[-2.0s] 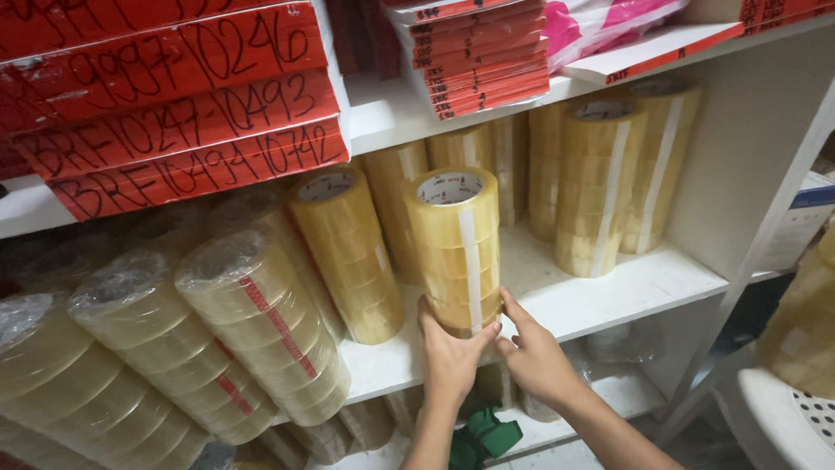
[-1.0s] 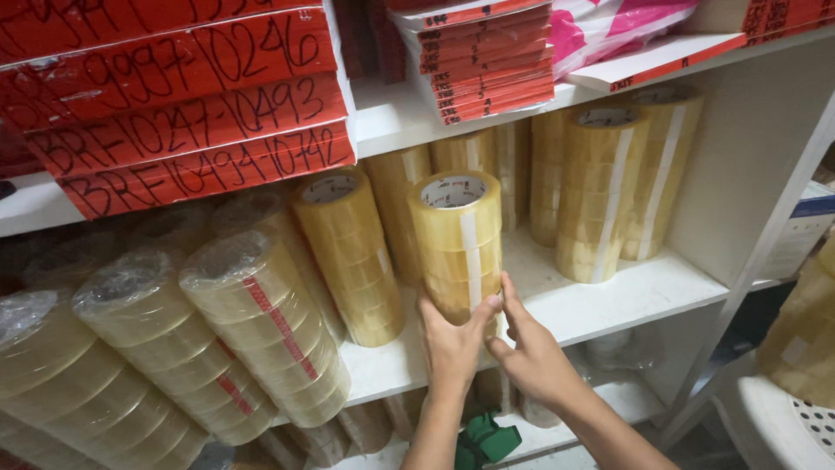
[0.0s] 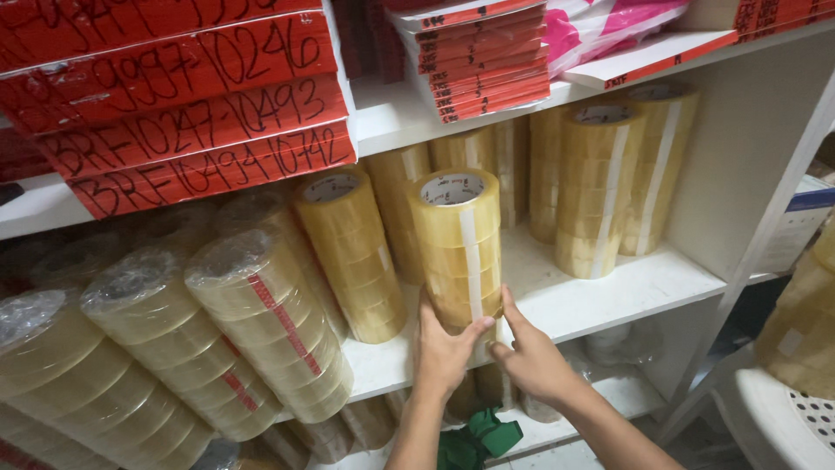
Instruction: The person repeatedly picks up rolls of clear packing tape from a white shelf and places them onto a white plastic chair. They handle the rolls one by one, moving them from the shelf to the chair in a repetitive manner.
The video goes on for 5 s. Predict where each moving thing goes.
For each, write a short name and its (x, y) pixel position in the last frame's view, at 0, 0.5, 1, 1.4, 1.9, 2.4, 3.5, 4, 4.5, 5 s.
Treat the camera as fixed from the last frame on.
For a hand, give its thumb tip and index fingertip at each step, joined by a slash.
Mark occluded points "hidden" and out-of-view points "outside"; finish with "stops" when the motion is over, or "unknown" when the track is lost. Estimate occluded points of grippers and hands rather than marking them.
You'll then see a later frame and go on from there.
left hand: (489, 320)/(424, 279) (489, 320)/(427, 283) (491, 315)/(419, 292) (487, 283)/(435, 267) (491, 263)/(400, 226) (498, 236)/(418, 227) (500, 238)/(410, 224) stops
right hand: (495, 348)/(506, 285) (492, 348)/(506, 285) (499, 349)/(513, 289) (486, 337)/(508, 263) (497, 322)/(511, 250) (493, 334)/(505, 259) (486, 336)/(503, 261) stops

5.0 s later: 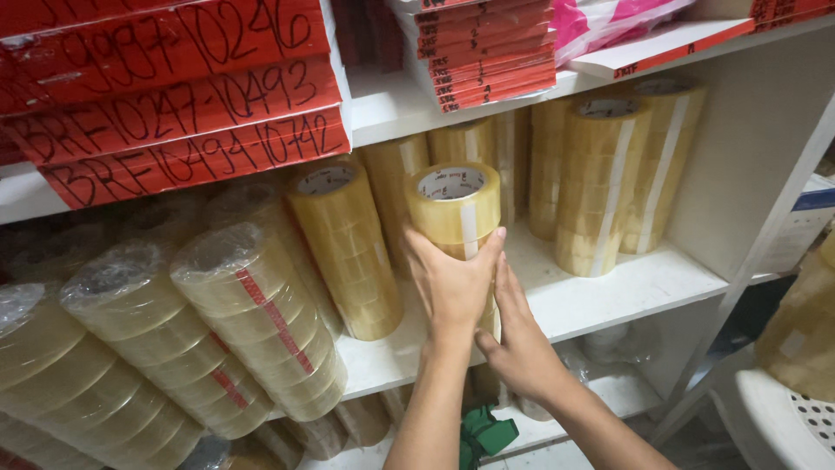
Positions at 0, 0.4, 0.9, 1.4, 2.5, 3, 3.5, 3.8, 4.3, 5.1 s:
left hand: (500, 233)/(406, 222) (501, 233)/(411, 220) (502, 225)/(406, 227) (502, 259)/(404, 225) (500, 252)/(411, 238) (479, 316)/(431, 261) (470, 307)/(442, 269) (470, 308)/(444, 267) (454, 293)/(436, 267) (459, 299)/(441, 270)
right hand: (482, 334)/(501, 255) (482, 335)/(503, 257) (475, 326)/(501, 257) (491, 339)/(503, 264) (479, 342)/(505, 270) (479, 346)/(511, 281) (471, 336)/(502, 275) (471, 335)/(503, 277) (474, 329)/(505, 266) (476, 327)/(506, 265)

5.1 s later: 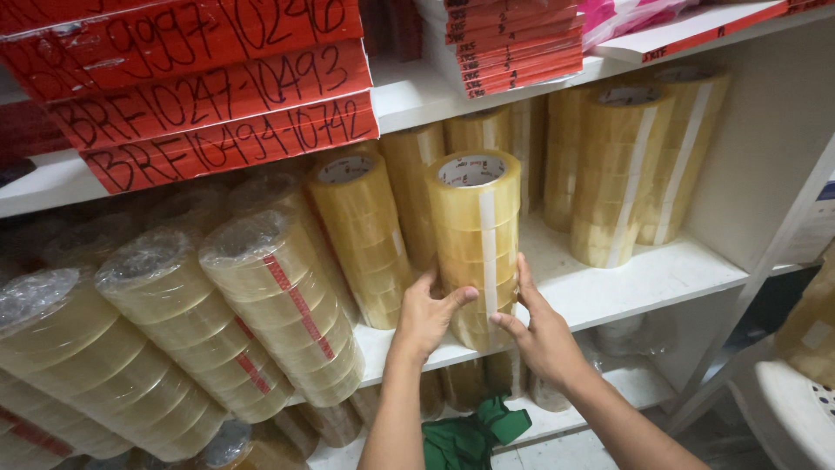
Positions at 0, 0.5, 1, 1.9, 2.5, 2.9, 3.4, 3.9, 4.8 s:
tall stack of clear tape rolls with white strip: (478, 245) (478, 246) (478, 247) (492, 234) (518, 207) (532, 191) (543, 179) (547, 173) (539, 167)
left hand: (478, 286)/(459, 258) (483, 333)/(468, 288) (483, 333)/(466, 284) (500, 332)/(474, 273) (524, 297)/(482, 280) (535, 270)/(496, 248) (537, 263)/(501, 237) (541, 263)/(505, 237) (547, 244)/(515, 208)
right hand: (494, 315)/(523, 254) (502, 339)/(513, 271) (498, 339)/(512, 273) (508, 328)/(517, 271) (527, 297)/(542, 250) (549, 277)/(556, 268) (554, 279)/(565, 233) (545, 275)/(571, 228) (502, 184)/(502, 142)

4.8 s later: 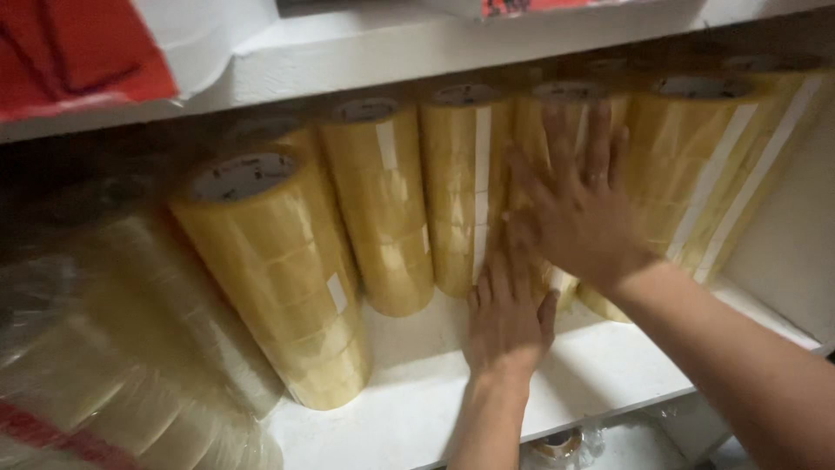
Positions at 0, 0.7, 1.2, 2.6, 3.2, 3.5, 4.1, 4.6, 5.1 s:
tall stack of clear tape rolls with white strip: (561, 189) (562, 181) (561, 175) (555, 206) stops
left hand: (555, 292)/(514, 240) (532, 290)/(507, 284) (525, 290)/(512, 282) (540, 336)/(515, 293) (532, 411)/(517, 378) (529, 430)/(513, 382) outside outside outside
right hand: (500, 208)/(506, 146) (513, 269)/(504, 223) (523, 287)/(505, 244) (560, 355)/(539, 326) (686, 454)/(679, 390) (782, 456)/(781, 398) outside outside outside

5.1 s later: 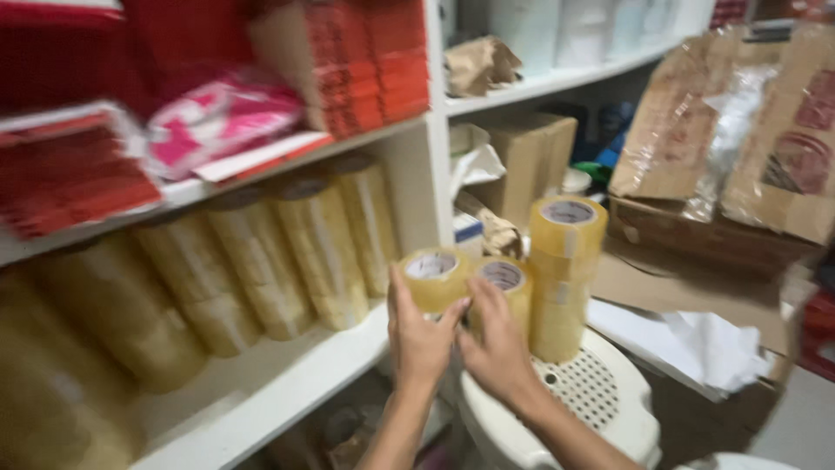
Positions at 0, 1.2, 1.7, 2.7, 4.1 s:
roll of clear packing tape: (434, 278) (217, 433) (212, 442) (215, 431) (211, 428)
left hand: (462, 303)/(390, 266) (236, 459)/(193, 436) outside/(159, 441) (210, 467)/(155, 436) (233, 452)/(231, 437)
right hand: (458, 325)/(468, 281) (291, 455)/(259, 436) (278, 466)/(238, 434) (279, 458)/(263, 421) outside/(242, 437)

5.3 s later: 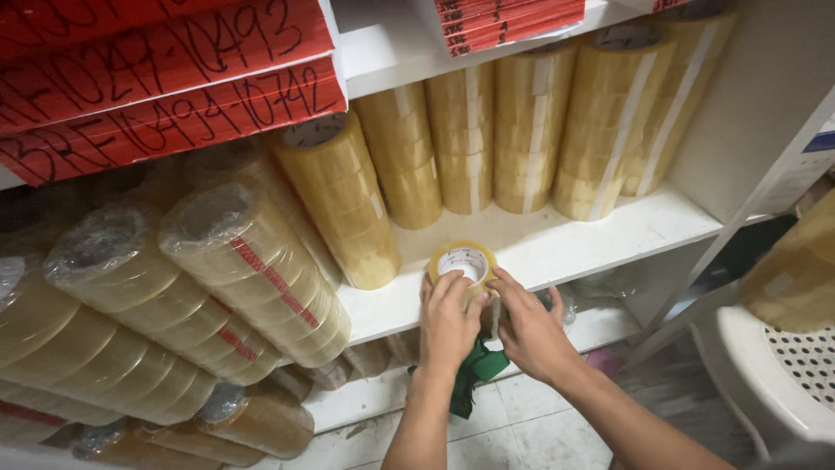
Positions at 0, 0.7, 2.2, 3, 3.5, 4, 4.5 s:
roll of clear packing tape: (819, 232) (819, 232) (819, 232) outside (741, 227) (569, 242) (492, 277)
left hand: (485, 297)/(474, 285) (491, 306)/(476, 284) (671, 346)/(679, 330) outside/(817, 192) (704, 263)/(735, 222) (522, 292)/(520, 257) (488, 325)/(452, 261)
right hand: (504, 324)/(487, 287) (503, 325)/(487, 284) outside outside (748, 266)/(804, 213) (578, 276)/(612, 225) (505, 308)/(505, 252)

